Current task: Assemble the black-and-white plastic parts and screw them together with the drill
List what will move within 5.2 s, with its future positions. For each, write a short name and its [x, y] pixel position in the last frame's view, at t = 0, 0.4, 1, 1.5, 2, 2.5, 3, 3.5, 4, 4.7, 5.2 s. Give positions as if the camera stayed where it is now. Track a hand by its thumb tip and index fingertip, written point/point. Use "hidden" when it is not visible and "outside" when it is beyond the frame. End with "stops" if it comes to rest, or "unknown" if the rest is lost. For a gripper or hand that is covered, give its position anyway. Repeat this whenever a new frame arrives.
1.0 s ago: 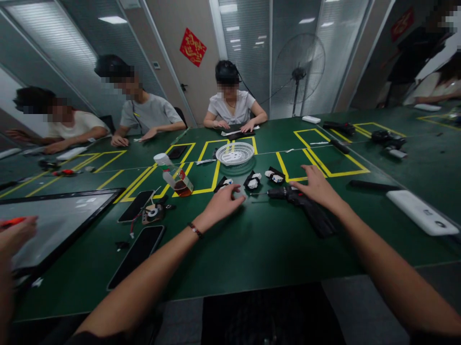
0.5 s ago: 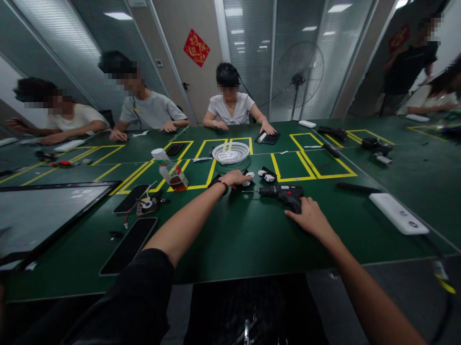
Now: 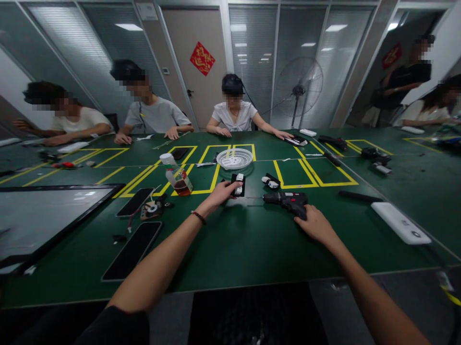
black cordless drill: [294, 202] [294, 204] [286, 181] [278, 191] [278, 194] [275, 196] [272, 199] [273, 198] [272, 199] [268, 196] [273, 204]
black-and-white plastic part: [238, 184] [222, 199] [220, 202] [219, 202] [218, 201] [206, 193] [207, 192] [206, 192] [206, 193] [204, 194] [210, 197]
left hand: [242, 184]/[242, 187] [222, 195]/[230, 197] [219, 198]/[227, 201] [220, 198]/[227, 200] [218, 197]/[223, 197] [211, 194]/[208, 188] [213, 196]/[207, 188] [213, 195]/[206, 188] [214, 196]/[206, 188] [215, 198]/[201, 186] [219, 201]/[207, 189]
right hand: [296, 216]/[301, 210] [299, 220]/[305, 209] [281, 193]/[277, 186] [275, 192]/[268, 196] [274, 199]/[267, 197] [269, 204]/[265, 204] [267, 206]/[262, 203] [267, 205]/[260, 197] [266, 206]/[261, 201] [265, 200]/[260, 199] [269, 210]/[265, 215]

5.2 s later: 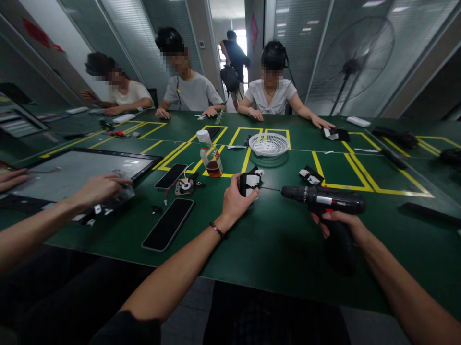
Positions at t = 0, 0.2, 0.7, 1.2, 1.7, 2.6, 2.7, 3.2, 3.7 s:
left hand: [257, 190]/[244, 174] [257, 190]/[244, 175] [257, 189]/[245, 176] [251, 183]/[249, 180] [259, 189]/[251, 180] stops

